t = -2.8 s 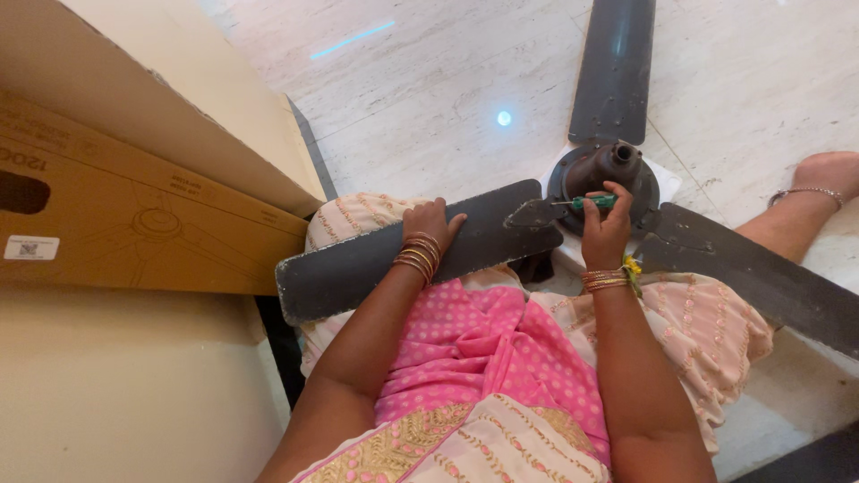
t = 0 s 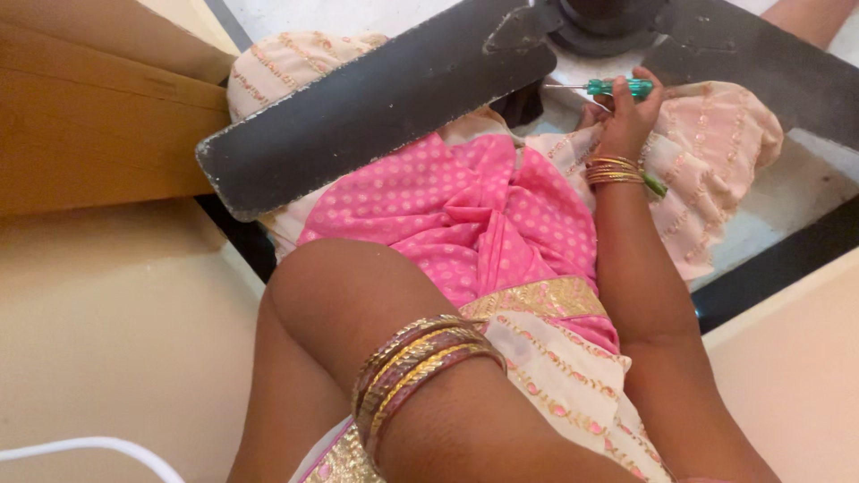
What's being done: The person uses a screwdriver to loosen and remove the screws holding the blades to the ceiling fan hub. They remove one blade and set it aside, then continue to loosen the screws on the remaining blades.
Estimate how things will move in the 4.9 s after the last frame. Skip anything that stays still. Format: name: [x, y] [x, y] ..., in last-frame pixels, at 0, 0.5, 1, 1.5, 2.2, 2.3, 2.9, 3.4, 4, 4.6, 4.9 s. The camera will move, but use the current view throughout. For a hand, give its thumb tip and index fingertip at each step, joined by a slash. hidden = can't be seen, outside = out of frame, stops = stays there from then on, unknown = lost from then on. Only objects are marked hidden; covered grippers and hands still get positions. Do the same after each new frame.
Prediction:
green-handled screwdriver: [604, 87] [624, 93] [644, 76] [632, 1] outside outside outside outside stops
right hand: [621, 82]/[637, 74] [644, 86]/[663, 77] [655, 71]/[678, 63] outside outside outside outside outside outside outside [590, 3]/outside

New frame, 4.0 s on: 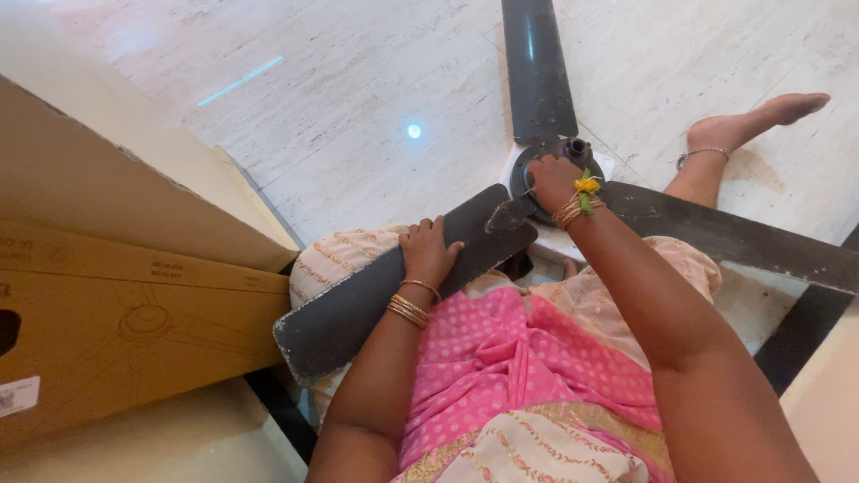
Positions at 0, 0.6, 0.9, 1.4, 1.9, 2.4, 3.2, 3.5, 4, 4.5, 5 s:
green-handled screwdriver: [532, 189] [529, 191] [529, 190] [513, 205] [525, 214] [519, 210] [565, 181] [562, 182] stops
left hand: [461, 245]/[441, 218] [462, 245]/[442, 218] [461, 244]/[442, 217] [459, 239]/[439, 213] [460, 243]/[442, 217] [456, 232]/[438, 207] [513, 189]/[512, 186] stops
right hand: [534, 184]/[538, 180] [527, 188]/[540, 179] [528, 190]/[537, 183] [524, 185]/[534, 182] [534, 227]/[539, 211] [527, 231]/[536, 219] [571, 204]/[573, 201] [569, 204]/[570, 202] [566, 204]/[567, 204] stops

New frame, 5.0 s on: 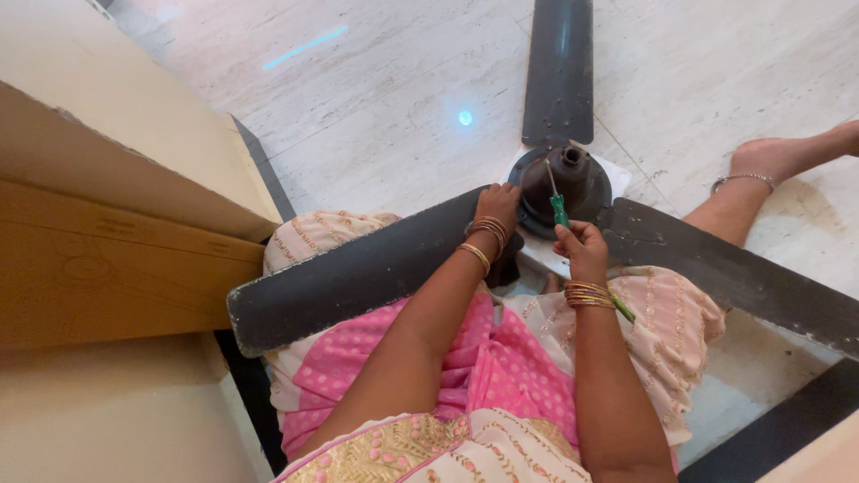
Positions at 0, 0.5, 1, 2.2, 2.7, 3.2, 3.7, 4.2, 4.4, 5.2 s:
green-handled screwdriver: [557, 204] [554, 204] [555, 204] [554, 195] [556, 200] [587, 218] [583, 223] [580, 231] [592, 252] [528, 263]
dark fan blade: [377, 268] [377, 269] [376, 268] [377, 263] [377, 263] [377, 263] [379, 257] [345, 205] [340, 183] [419, 200]
left hand: [511, 203]/[515, 195] [512, 206]/[516, 200] [512, 204]/[516, 199] [509, 298]/[512, 294] [508, 300]/[511, 297] [507, 285]/[503, 277] [432, 256]/[435, 253] [425, 240]/[424, 231] [420, 234]/[421, 231] [406, 220]/[407, 211]
right hand: [559, 226]/[564, 225] [559, 226]/[564, 226] [558, 226]/[563, 226] [558, 220]/[563, 219] [561, 220]/[566, 219] [611, 213]/[612, 215] [610, 213]/[610, 217] [606, 220]/[605, 223] [602, 222]/[598, 225] [511, 255]/[509, 254]

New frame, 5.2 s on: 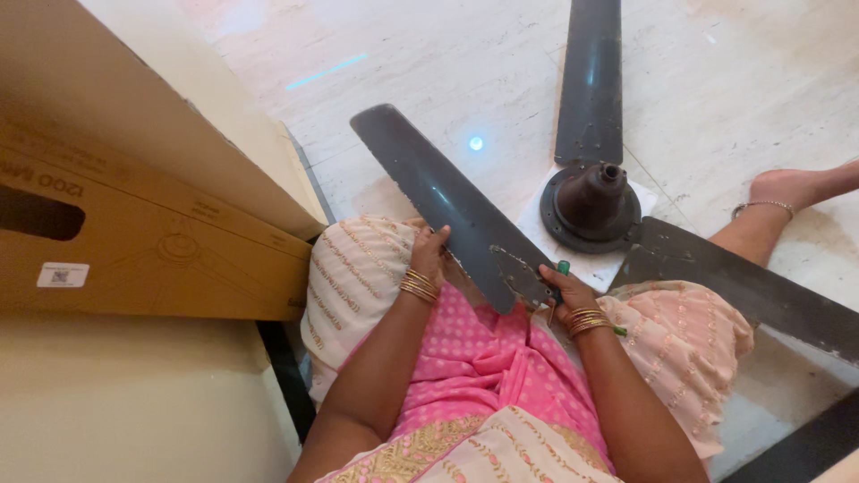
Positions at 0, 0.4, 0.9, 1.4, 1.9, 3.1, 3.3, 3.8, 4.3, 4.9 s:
green-handled screwdriver: [560, 276] [542, 271] [533, 250] [688, 283] [702, 285] [679, 253] [678, 256] [677, 254] [682, 246] [682, 239]
dark fan blade: [456, 211] [463, 206] [469, 144] stops
left hand: [446, 227]/[446, 220] [465, 234]/[463, 232] [476, 232]/[465, 226] [537, 358]/[554, 311] [542, 376]/[528, 357] [544, 312]/[549, 274] stops
right hand: [544, 267]/[542, 266] [527, 253]/[530, 256] [523, 223]/[524, 217] [713, 261]/[699, 261] [698, 268]/[716, 267] [669, 249]/[714, 235] [667, 251]/[719, 238] [684, 249]/[722, 240] [687, 239]/[726, 232] [673, 233]/[708, 224]

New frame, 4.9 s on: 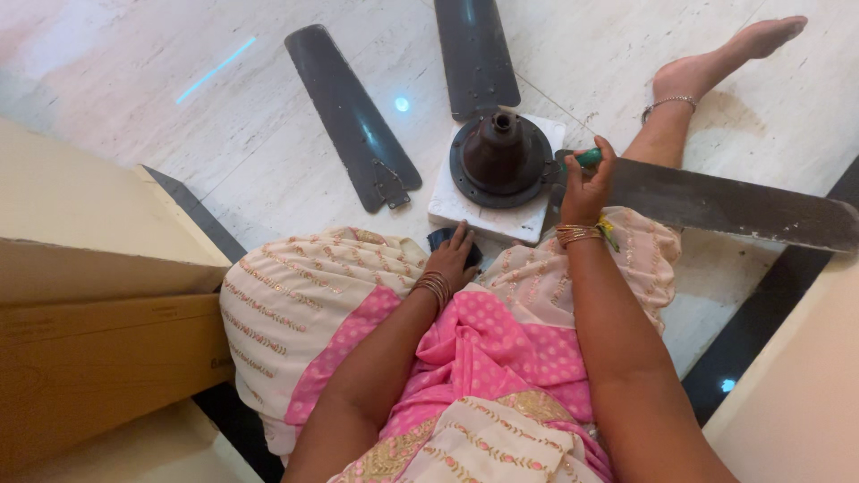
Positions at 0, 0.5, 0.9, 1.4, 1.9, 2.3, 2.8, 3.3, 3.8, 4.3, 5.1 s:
green-handled screwdriver: [577, 161] [573, 166] [571, 163] [567, 156] [568, 161] [560, 162] [563, 166] [564, 165] [567, 166] [562, 166] [560, 164]
right hand: [568, 157]/[596, 139] [565, 155]/[599, 137] [560, 156]/[593, 137] [554, 149]/[580, 132] [557, 152]/[583, 137] [555, 158]/[564, 139] [558, 161]/[575, 139] stops

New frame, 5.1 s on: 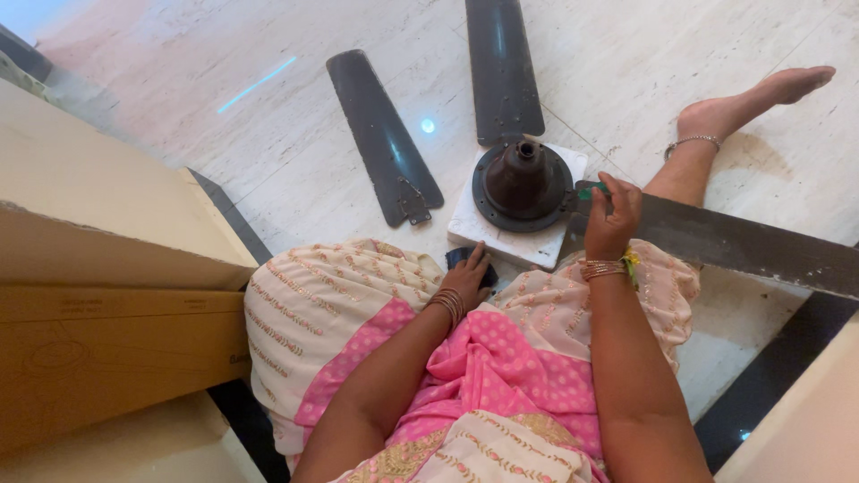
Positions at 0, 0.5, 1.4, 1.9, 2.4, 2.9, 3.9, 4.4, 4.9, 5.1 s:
left hand: [487, 294]/[487, 255] [505, 272]/[508, 248] [556, 233]/[554, 209] [541, 235]/[547, 216] [526, 264]/[533, 224] [530, 268]/[534, 223] stops
right hand: [592, 190]/[599, 176] [582, 189]/[595, 171] [593, 190]/[609, 166] [591, 187]/[611, 163] [590, 187]/[608, 163] [575, 189]/[584, 166] [580, 184]/[598, 164] [584, 186]/[594, 164] [576, 191]/[584, 169] [580, 188]/[596, 167]

